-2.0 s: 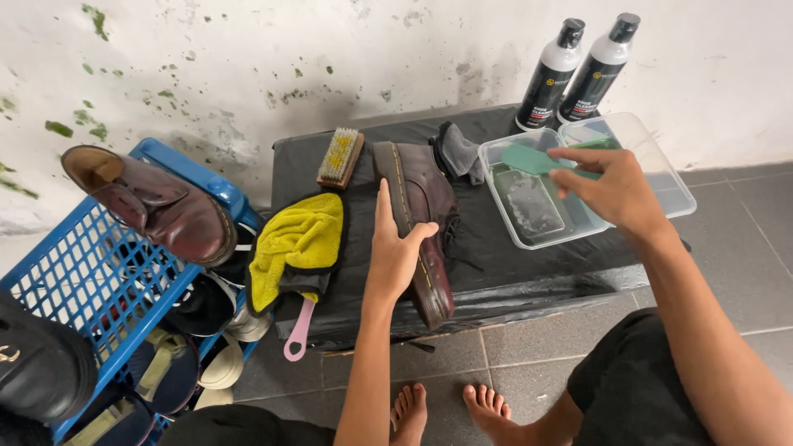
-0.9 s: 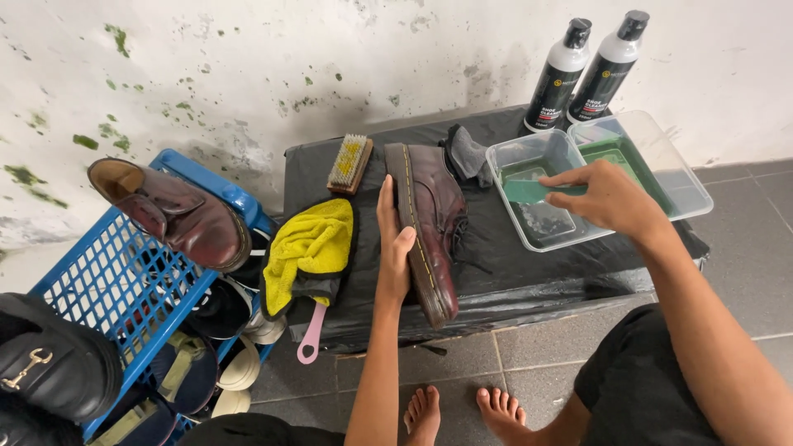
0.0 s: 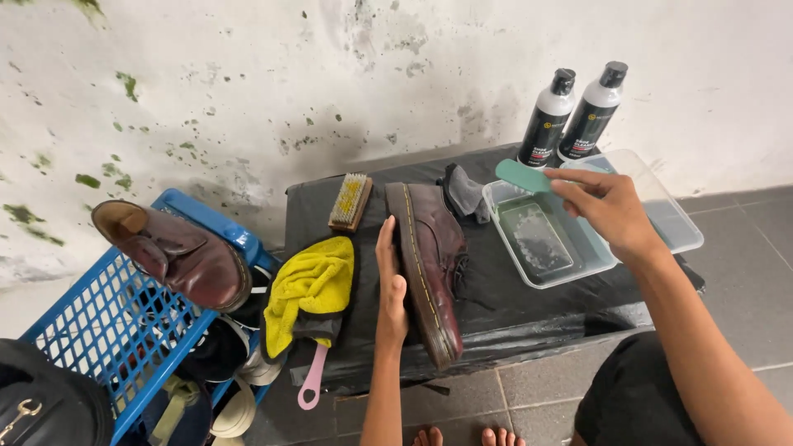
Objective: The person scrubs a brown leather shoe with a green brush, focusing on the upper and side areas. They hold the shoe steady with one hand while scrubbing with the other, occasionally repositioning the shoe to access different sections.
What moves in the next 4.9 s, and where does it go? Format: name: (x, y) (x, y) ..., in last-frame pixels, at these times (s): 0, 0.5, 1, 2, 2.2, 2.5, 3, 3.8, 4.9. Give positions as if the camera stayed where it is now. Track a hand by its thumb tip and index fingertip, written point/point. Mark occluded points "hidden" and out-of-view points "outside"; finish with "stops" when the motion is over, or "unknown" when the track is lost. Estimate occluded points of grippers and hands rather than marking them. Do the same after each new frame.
green scrub brush: (548, 183) (462, 194) (433, 197) (438, 205) (432, 190) (431, 198) (432, 200) (433, 190) (426, 207)
left hand: (401, 280)/(394, 223) (418, 269)/(387, 222) (417, 269)/(386, 221) (415, 273)/(386, 225) (420, 273)/(389, 223) (422, 260)/(385, 216) (417, 268)/(374, 224) (409, 274)/(391, 232) (415, 281)/(381, 225)
right hand: (558, 190)/(548, 178) (470, 200)/(454, 180) (438, 196)/(425, 186) (441, 202)/(434, 191) (437, 196)/(433, 187) (434, 200)/(426, 191) (439, 205)/(431, 196) (435, 195)/(426, 181) (427, 209)/(417, 196)

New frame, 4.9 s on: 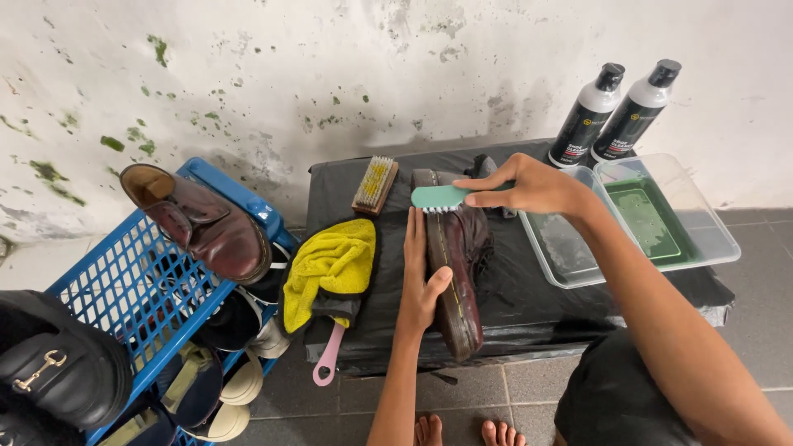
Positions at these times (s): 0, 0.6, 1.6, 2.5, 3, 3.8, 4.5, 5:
green scrub brush: (466, 195) (479, 184) (467, 192) (460, 187) (462, 187) (463, 185) (475, 182) (468, 194)
right hand: (468, 197)/(456, 182) (483, 190)/(477, 175) (466, 196)/(454, 183) (462, 192)/(453, 180) (464, 191)/(460, 178) (467, 194)/(460, 179) (479, 191)/(473, 176) (470, 202)/(460, 187)

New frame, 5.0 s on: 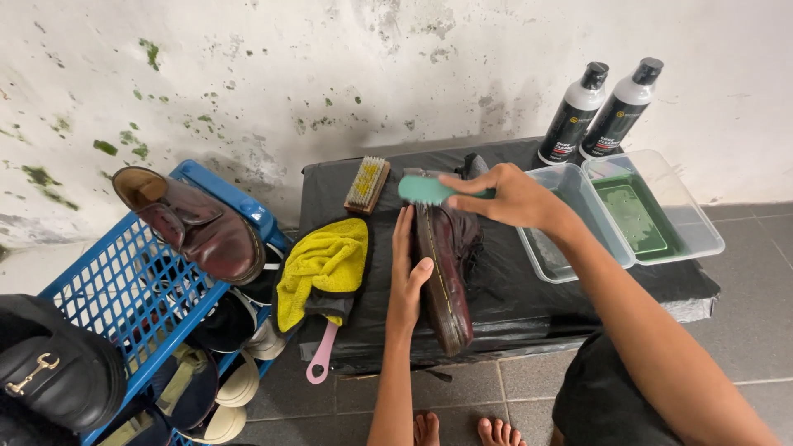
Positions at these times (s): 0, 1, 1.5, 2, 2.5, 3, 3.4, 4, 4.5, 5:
green scrub brush: (451, 191) (445, 189) (463, 204) (467, 192) (471, 213) (459, 209) (464, 222) (460, 222) (452, 212) (454, 217)
left hand: (434, 256)/(409, 206) (436, 262)/(408, 208) (437, 264)/(408, 208) (439, 264)/(391, 212) (431, 260)/(387, 213) (437, 261)/(403, 209) stops
right hand: (453, 198)/(443, 184) (447, 194)/(438, 181) (468, 215)/(454, 197) (469, 198)/(456, 180) (472, 219)/(460, 204) (465, 218)/(454, 200) (469, 229)/(454, 214) (458, 229)/(451, 216) (446, 218)/(436, 202) (453, 219)/(443, 206)

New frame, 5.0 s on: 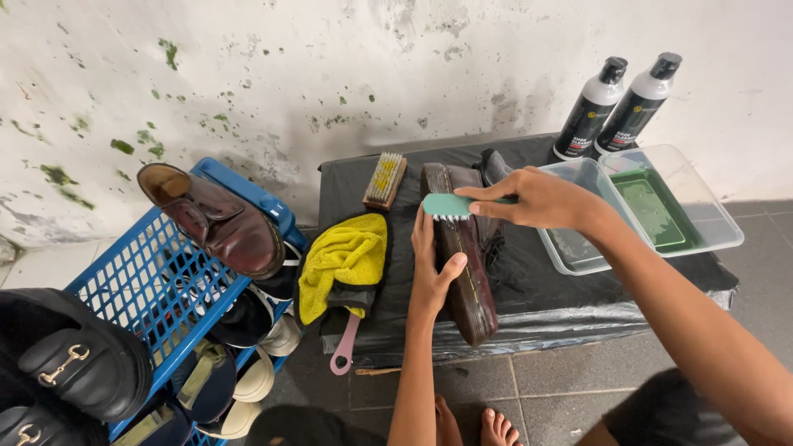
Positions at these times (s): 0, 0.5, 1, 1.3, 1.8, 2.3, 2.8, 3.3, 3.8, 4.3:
green scrub brush: (477, 204) (479, 181) (472, 185) (479, 193) (478, 202) (474, 199) (470, 206) (469, 206) (456, 189) (466, 205)
right hand: (477, 206)/(465, 194) (476, 187)/(468, 175) (470, 188)/(463, 175) (480, 200)/(472, 188) (482, 206)/(476, 197) (479, 202)/(471, 190) (476, 215)/(467, 199) (475, 215)/(466, 197) (454, 198)/(450, 183) (464, 217)/(463, 198)

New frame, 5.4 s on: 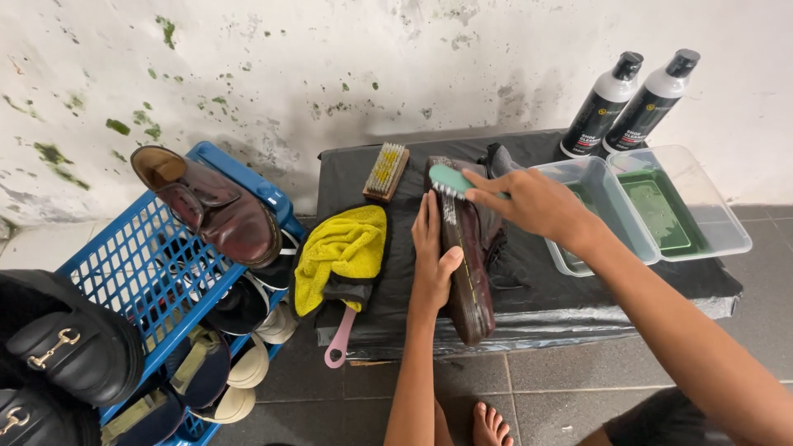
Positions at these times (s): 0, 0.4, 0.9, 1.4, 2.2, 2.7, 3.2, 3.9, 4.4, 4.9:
green scrub brush: (475, 188) (475, 192) (477, 198) (484, 198) (481, 203) (477, 196) (497, 209) (487, 194) (490, 209) (489, 200)
left hand: (464, 247)/(433, 196) (466, 245)/(433, 193) (463, 244)/(430, 192) (464, 247)/(432, 193) (460, 242)/(433, 192) (462, 245)/(434, 194) (461, 239)/(433, 190) (438, 221)/(433, 190) (462, 242)/(425, 190) (472, 256)/(435, 192)
right hand: (473, 195)/(470, 182) (475, 198)/(472, 187) (479, 209)/(477, 200) (485, 207)/(483, 196) (480, 211)/(474, 199) (480, 209)/(469, 186) (495, 219)/(484, 204) (489, 212)/(478, 194) (492, 222)/(481, 208) (489, 210)/(479, 195)

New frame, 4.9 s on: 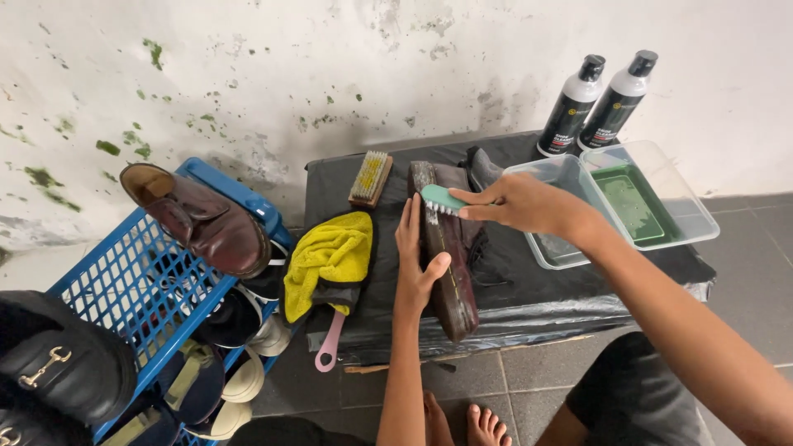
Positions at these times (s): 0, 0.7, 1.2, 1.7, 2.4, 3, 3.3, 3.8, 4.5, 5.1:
green scrub brush: (466, 202) (467, 196) (468, 193) (462, 185) (461, 183) (454, 167) (470, 168) (469, 165) (465, 169) (457, 179)
left hand: (451, 256)/(415, 197) (453, 249)/(418, 193) (454, 250)/(418, 187) (452, 246)/(415, 187) (447, 225)/(407, 182) (446, 235)/(405, 187) (447, 234)/(406, 192) (448, 231)/(406, 189) (446, 234)/(407, 185) (447, 238)/(412, 192)
right hand: (466, 212)/(457, 198) (466, 205)/(461, 192) (466, 198)/(465, 195) (467, 184)/(478, 198) (464, 185)/(458, 179) (487, 191)/(453, 159) (479, 187)/(464, 171) (485, 145)/(467, 161) (478, 154)/(460, 163) (462, 168)/(453, 184)

